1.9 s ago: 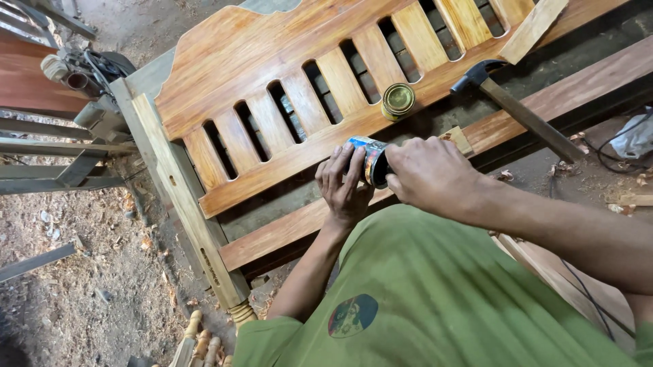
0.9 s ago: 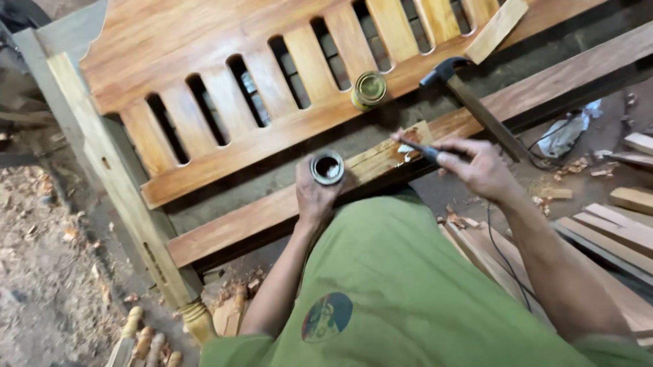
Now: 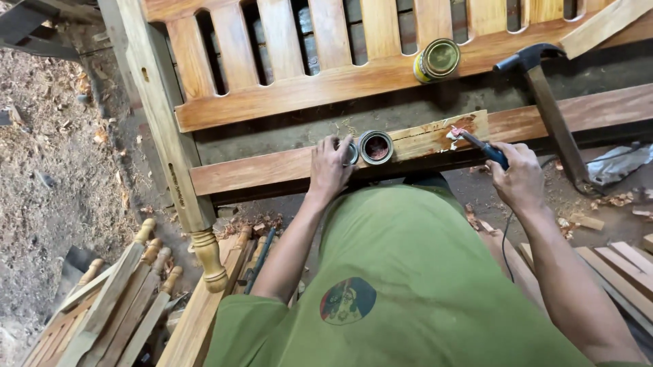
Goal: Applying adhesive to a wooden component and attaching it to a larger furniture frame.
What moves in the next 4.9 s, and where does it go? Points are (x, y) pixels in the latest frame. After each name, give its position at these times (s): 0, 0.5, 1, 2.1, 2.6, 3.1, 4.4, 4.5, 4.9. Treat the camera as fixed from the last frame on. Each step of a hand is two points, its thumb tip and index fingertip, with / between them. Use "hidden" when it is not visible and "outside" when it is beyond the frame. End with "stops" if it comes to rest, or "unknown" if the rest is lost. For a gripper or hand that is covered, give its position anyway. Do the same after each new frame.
blue-labelled tin can: (375, 148) (380, 153) (385, 149) hidden outside outside hidden hidden hidden
grey tin lid: (350, 154) (380, 147) (381, 146) hidden outside outside hidden hidden hidden
blue-handled chisel: (487, 150) (489, 146) (494, 139) (497, 123) (499, 116) (501, 110) (510, 141) (504, 140) (505, 128)
small glue-smeared wooden board: (437, 138) (437, 138) (437, 138) (437, 138) (437, 138) (437, 138) (450, 127) stops
left hand: (355, 169)/(348, 136) (389, 160)/(371, 146) (392, 162)/(370, 132) (366, 260)/(349, 265) outside (370, 358)/outside (420, 156)/(423, 118) stops
right hand: (490, 164)/(495, 144) (495, 158)/(493, 138) (503, 153)/(496, 132) (511, 135)/(503, 115) unknown

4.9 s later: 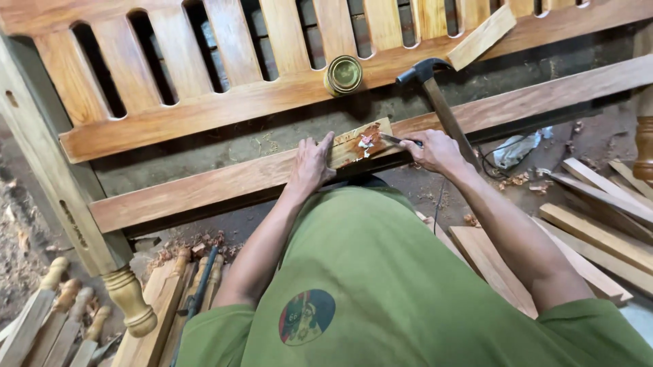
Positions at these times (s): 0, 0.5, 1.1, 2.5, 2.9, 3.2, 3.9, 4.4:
gold tin lid: (345, 72) (345, 72) (345, 72) (345, 72) (345, 72) (329, 75) (295, 81) (272, 86)
blue-handled chisel: (404, 142) (388, 165) (384, 164) (395, 151) (413, 137) (395, 139) (362, 53) (401, 81)
left hand: (331, 172)/(331, 135) (341, 174)/(318, 129) (341, 176)/(317, 129) (327, 174)/(317, 142) (322, 177)/(316, 137) (361, 106)/(351, 56) (370, 83)/(358, 58) (244, 63)/(270, 82)
right hand: (403, 143)/(405, 143) (385, 171)/(390, 164) (384, 170)/(377, 170) (387, 154)/(390, 149) (408, 149)/(417, 142) (398, 131)/(398, 127) (349, 86)/(343, 63) (398, 87)/(399, 69)

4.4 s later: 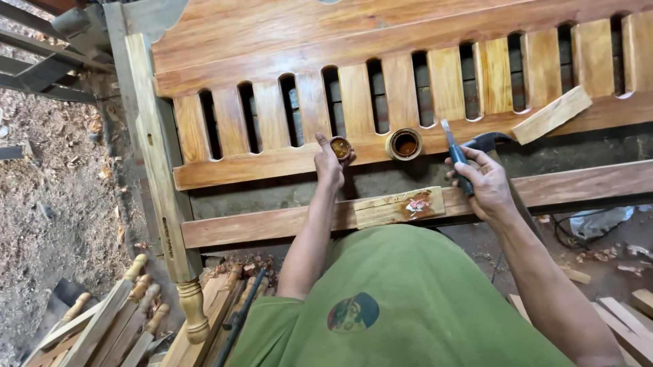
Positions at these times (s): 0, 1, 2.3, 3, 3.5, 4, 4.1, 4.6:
yellow-labelled tin can: (404, 146) (406, 155) (397, 180) (381, 161) stops
blue-handled chisel: (458, 160) (448, 159) (476, 227) (455, 237) (444, 205) (403, 198) (407, 198) (414, 189)
left hand: (320, 132)/(339, 145) (396, 161)/(376, 130) (405, 199)/(393, 166) (394, 178)/(376, 146) (385, 181)/(362, 137) (343, 164)/(330, 134) (341, 165)/(329, 133) (341, 177)/(323, 150)
right hand: (455, 165)/(457, 149) (467, 171)/(478, 158) (490, 227)/(487, 233) (451, 238)/(465, 235) (449, 210)/(459, 206) (394, 204)/(396, 192) (399, 204)/(404, 192) (409, 195)/(419, 184)

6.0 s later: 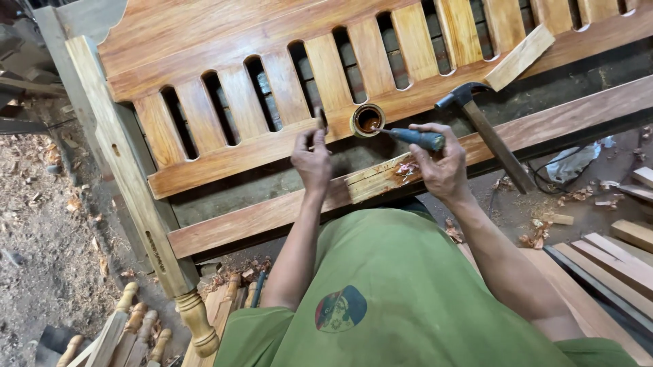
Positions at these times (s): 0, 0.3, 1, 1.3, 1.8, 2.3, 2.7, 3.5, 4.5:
yellow-labelled tin can: (367, 121) (367, 121) (390, 105) (389, 105) (367, 111) (354, 322) outside outside outside
gold tin lid: (319, 118) (372, 117) hidden hidden hidden hidden hidden hidden hidden
blue-handled chisel: (414, 137) (452, 120) (486, 92) (488, 79) (469, 67) (400, 150) (357, 262) (356, 294) (371, 248)
left hand: (321, 130)/(322, 130) (370, 131)/(372, 135) (408, 113)/(371, 80) (409, 105)/(376, 82) (381, 114)/(364, 105) (362, 319)/(344, 336) outside outside outside
right hand: (410, 143)/(418, 127) (453, 124)/(464, 113) (500, 92)/(503, 81) (502, 75)/(504, 67) (490, 59)/(478, 62) (413, 151)/(399, 145) (365, 272)/(358, 255) (365, 302)/(356, 288) (377, 250)/(367, 244)

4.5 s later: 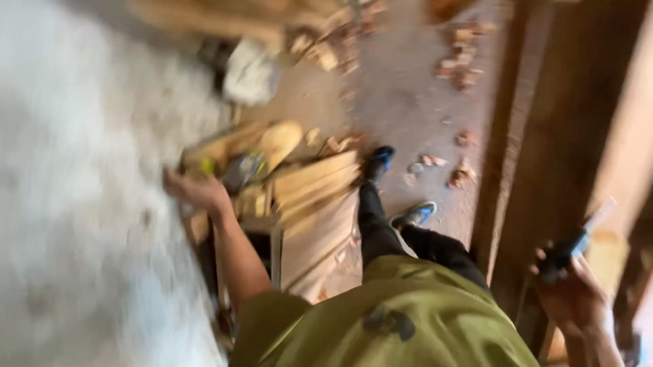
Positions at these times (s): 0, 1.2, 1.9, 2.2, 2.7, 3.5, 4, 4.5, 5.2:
blue-handled chisel: (567, 250) (607, 343) (600, 328) (629, 344) (611, 328) (619, 322) (597, 323) (614, 351) (630, 353)
small glue-smeared wooden board: (604, 265) (593, 279) (607, 286) (611, 287) (607, 285) (627, 293) (633, 299) outside outside
left hand: (197, 178)/(169, 170) (634, 278)/(612, 257) (652, 286)/(624, 255) (651, 287)/(627, 259) (650, 284)/(627, 259) outside/(648, 290) outside outside outside
right hand: (575, 262)/(571, 246) (605, 343)/(606, 338) (604, 325)/(609, 323) (625, 339)/(634, 339) (597, 329)/(612, 330) (598, 324)/(611, 324) (588, 327)/(599, 324) (613, 353)/(608, 341) (624, 360)/(615, 345)

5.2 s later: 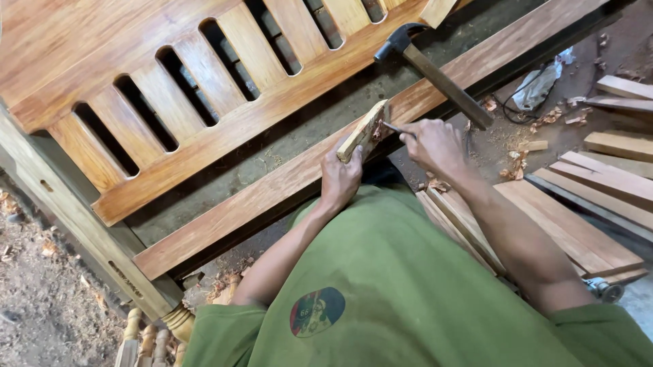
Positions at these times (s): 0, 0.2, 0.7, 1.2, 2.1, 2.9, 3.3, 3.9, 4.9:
blue-handled chisel: (398, 129) (392, 136) (401, 129) (375, 154) (398, 135) (385, 147) stops
small glue-smeared wooden board: (363, 131) (363, 132) (360, 129) (355, 136) stops
left hand: (363, 148)/(361, 135) (363, 147)/(361, 134) (356, 140)/(355, 139) (345, 143)/(345, 149) (334, 141)/(332, 141) (260, 182)/(295, 197) (253, 260)/(278, 252) (247, 241)/(273, 224) (262, 232)/(268, 246)
right hand: (405, 142)/(398, 138) (401, 143)/(394, 140) (402, 140)/(394, 134) (382, 158)/(378, 147) (394, 138)/(392, 127) (384, 153)/(381, 143) (384, 150)/(384, 141) stops

